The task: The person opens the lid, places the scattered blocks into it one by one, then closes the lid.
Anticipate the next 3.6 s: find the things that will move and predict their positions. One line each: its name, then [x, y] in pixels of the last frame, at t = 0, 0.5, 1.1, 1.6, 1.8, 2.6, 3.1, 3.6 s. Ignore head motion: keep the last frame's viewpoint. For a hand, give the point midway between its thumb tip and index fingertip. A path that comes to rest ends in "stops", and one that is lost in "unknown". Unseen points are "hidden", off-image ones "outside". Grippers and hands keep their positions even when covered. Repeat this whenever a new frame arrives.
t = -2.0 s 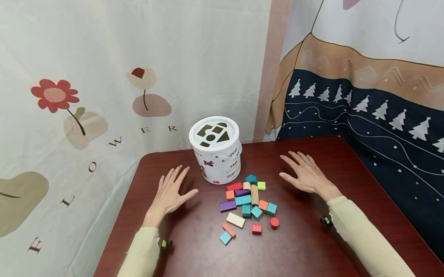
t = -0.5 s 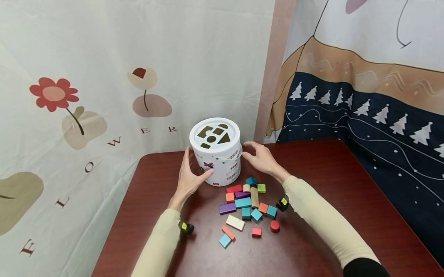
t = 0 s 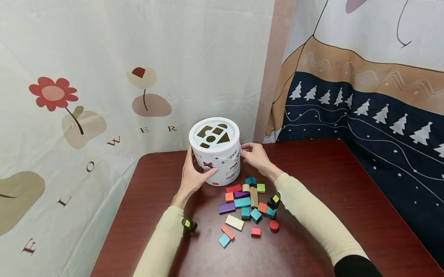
right hand: [235, 149] [234, 152] [238, 140] [233, 124] [225, 120] [203, 123] [199, 128] [205, 126]

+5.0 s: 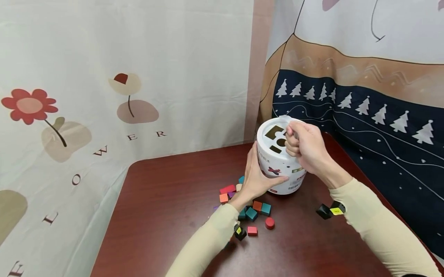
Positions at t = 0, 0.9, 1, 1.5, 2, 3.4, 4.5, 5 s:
white toy bucket: [282, 163] [292, 170] stops
white shape-sorter lid: [282, 139] [293, 148] stops
left hand: [265, 157] [273, 165] [273, 166] [274, 166] [273, 166] [273, 166] [267, 160] [282, 159]
right hand: [285, 129] [294, 140] [295, 141] [310, 139] [328, 149] [318, 174] stops

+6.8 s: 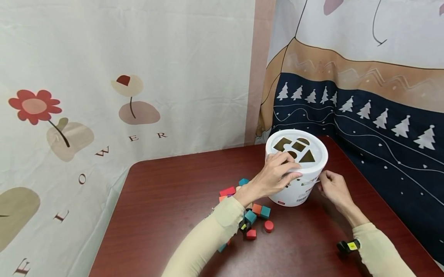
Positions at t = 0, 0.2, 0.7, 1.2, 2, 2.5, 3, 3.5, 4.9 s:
white shape-sorter lid: [296, 152] [297, 151] [297, 151] [297, 150] [295, 142] [280, 138] [233, 141] [203, 152] [154, 181]
left hand: [295, 174] [295, 174] [296, 174] [295, 173] [289, 159] [276, 157] [231, 156] [204, 165] [158, 190]
right hand: [315, 179] [313, 178] [313, 178] [313, 178] [313, 178] [314, 178] [328, 160] [299, 164] [296, 178]

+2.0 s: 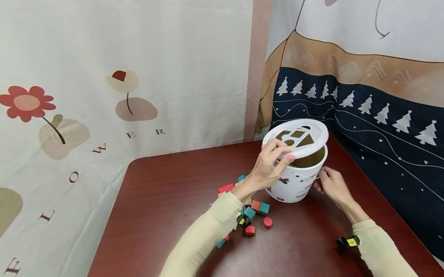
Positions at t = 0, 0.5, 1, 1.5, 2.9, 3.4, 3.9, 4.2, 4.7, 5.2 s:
white shape-sorter lid: [295, 138] [279, 135] [231, 139] [201, 149] [152, 179] [154, 181] stops
left hand: [288, 156] [275, 154] [229, 154] [202, 162] [157, 187] [158, 193] [160, 194] [161, 186] [171, 182] [203, 189]
right hand: [312, 175] [313, 175] [328, 157] [299, 161] [295, 176] stops

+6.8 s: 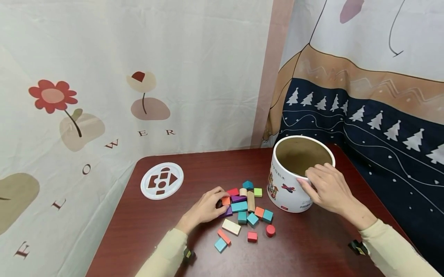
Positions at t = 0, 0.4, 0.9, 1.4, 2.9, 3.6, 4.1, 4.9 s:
orange cube block: [226, 201] [223, 199] [226, 184] [239, 168] [297, 149] [299, 162] hidden hidden
left hand: [223, 203] [220, 200] [224, 186] [237, 170] [295, 150] [298, 152] [301, 150] [281, 147]

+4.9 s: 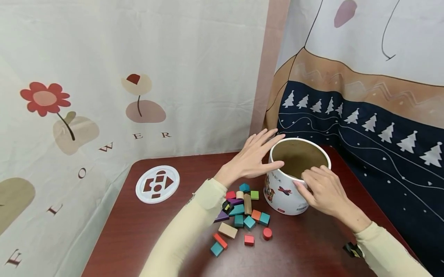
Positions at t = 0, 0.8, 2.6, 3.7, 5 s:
purple rectangular block: [222, 217] [222, 217] [221, 215] [218, 214] [226, 181]
left hand: [277, 149] [238, 172] [216, 216] [212, 215] [221, 183]

